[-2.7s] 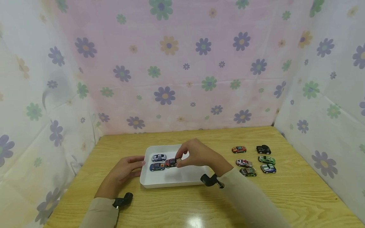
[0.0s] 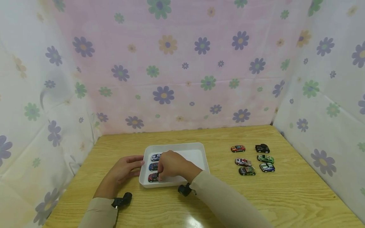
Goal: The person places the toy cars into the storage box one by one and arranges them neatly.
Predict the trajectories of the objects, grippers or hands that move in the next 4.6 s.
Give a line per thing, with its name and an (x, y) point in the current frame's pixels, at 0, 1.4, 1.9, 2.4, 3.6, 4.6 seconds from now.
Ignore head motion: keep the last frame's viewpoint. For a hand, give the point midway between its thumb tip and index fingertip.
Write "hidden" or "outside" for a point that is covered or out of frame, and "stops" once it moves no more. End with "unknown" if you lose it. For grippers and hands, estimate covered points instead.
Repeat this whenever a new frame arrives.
right hand: (156, 178) (153, 177) (157, 171) (178, 157) (224, 136) (236, 144)

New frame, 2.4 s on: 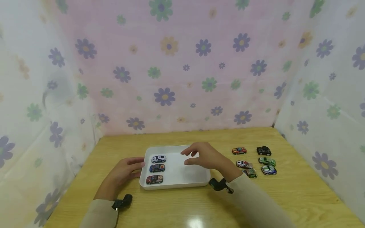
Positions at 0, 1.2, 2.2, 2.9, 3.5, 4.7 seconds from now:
orange and red toy car: (239, 151) (239, 151) (239, 151) (238, 150) (237, 149) (229, 142)
right hand: (179, 159) (225, 138) (237, 146) (237, 150) (237, 149) (228, 142)

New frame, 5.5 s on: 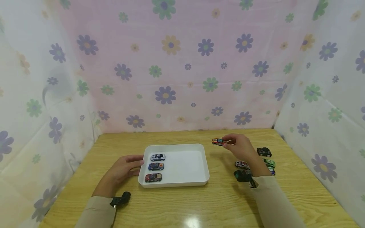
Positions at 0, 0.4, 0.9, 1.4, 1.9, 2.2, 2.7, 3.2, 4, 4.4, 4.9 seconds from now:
orange and red toy car: (219, 142) (215, 142) (208, 143) (197, 143) (191, 143) (185, 145) (178, 150) (177, 153) (176, 157) stops
right hand: (218, 142) (215, 142) (207, 143) (198, 142) (190, 143) (185, 145) (177, 150) (176, 154) (175, 157) stops

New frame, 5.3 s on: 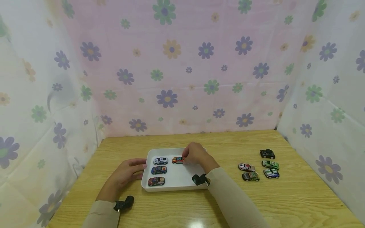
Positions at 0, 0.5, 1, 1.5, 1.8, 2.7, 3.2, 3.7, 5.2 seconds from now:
right hand: (179, 160) (181, 159) (190, 152) (202, 149) (210, 149) (236, 154) (245, 155) (246, 159) (244, 164)

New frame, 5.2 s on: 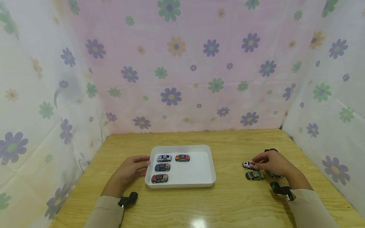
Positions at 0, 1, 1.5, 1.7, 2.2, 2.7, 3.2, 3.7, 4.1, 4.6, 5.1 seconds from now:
white and red toy car: (250, 165) (250, 165) (247, 163) (246, 163) (239, 160) (229, 158) (223, 155) (215, 152) (206, 152) (198, 155) (193, 156)
right hand: (249, 164) (248, 164) (246, 163) (244, 162) (238, 159) (229, 157) (222, 155) (213, 152) (205, 152) (197, 155) (191, 156)

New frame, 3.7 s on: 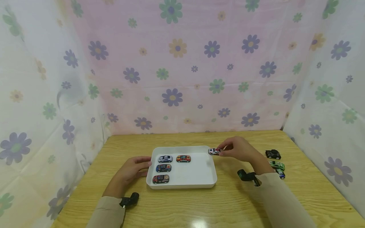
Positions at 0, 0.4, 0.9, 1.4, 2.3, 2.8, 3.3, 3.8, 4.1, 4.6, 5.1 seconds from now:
white and red toy car: (216, 152) (207, 153) (199, 156) (194, 157) (187, 161) (185, 163) (184, 168) stops
right hand: (214, 152) (206, 153) (198, 155) (192, 157) (186, 161) (184, 164) stops

